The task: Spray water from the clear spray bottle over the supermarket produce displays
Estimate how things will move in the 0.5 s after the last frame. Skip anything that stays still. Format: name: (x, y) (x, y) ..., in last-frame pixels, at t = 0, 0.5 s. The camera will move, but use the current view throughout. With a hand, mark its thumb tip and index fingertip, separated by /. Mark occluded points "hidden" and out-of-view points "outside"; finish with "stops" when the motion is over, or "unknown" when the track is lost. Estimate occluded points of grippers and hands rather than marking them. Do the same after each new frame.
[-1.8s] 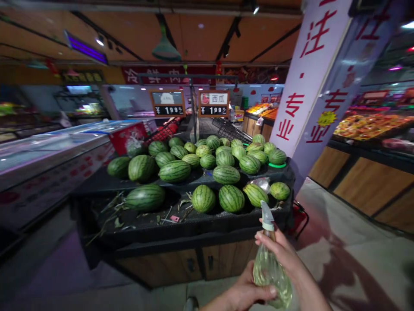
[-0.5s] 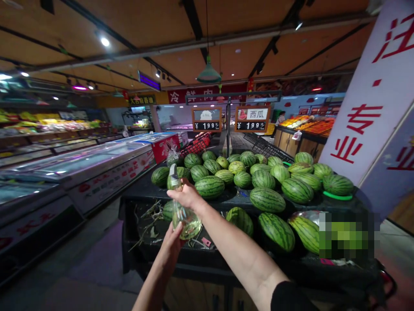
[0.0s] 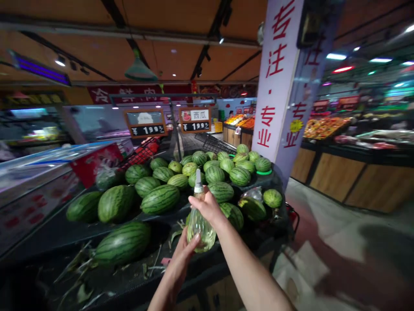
clear spray bottle: (201, 218) (256, 263)
left hand: (198, 231)/(197, 221) (264, 286)/(251, 264)
right hand: (188, 198)/(195, 194) (235, 244)/(238, 231)

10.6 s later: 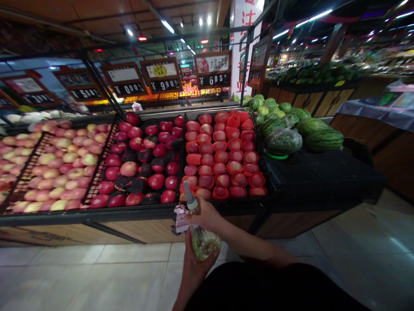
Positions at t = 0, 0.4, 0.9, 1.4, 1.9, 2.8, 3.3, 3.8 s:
clear spray bottle: (202, 228) (240, 218) (267, 227) (213, 233) (200, 235) (238, 201) (187, 204) (217, 189)
right hand: (184, 220)/(187, 204) (230, 201)/(235, 195) (259, 206)/(265, 202) (199, 220)/(205, 211) (182, 225)/(185, 212) (229, 184)/(235, 180) (168, 196)/(175, 183) (205, 173)/(211, 167)

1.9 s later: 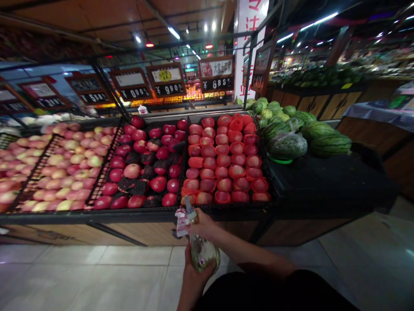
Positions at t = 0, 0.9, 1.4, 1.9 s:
clear spray bottle: (200, 241) (239, 207) (188, 209) (218, 194)
left hand: (211, 258)/(192, 240) (248, 236)/(233, 198) (200, 225)/(180, 206) (228, 216)/(210, 187)
right hand: (182, 230)/(186, 216) (230, 189)/(236, 186) (168, 201)/(176, 187) (206, 178)/(212, 172)

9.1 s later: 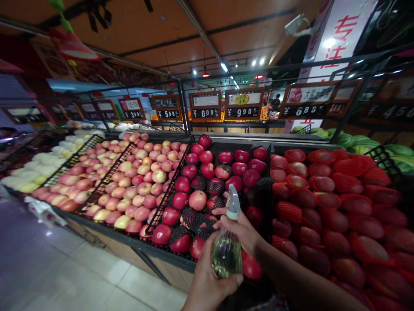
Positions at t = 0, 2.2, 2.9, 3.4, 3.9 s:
clear spray bottle: (228, 242) (174, 255) (196, 272) (188, 273) (145, 271)
left hand: (240, 278)/(222, 234) (151, 288)/(173, 257) (174, 308)/(202, 260) (162, 309)/(195, 262) (130, 307)/(159, 272)

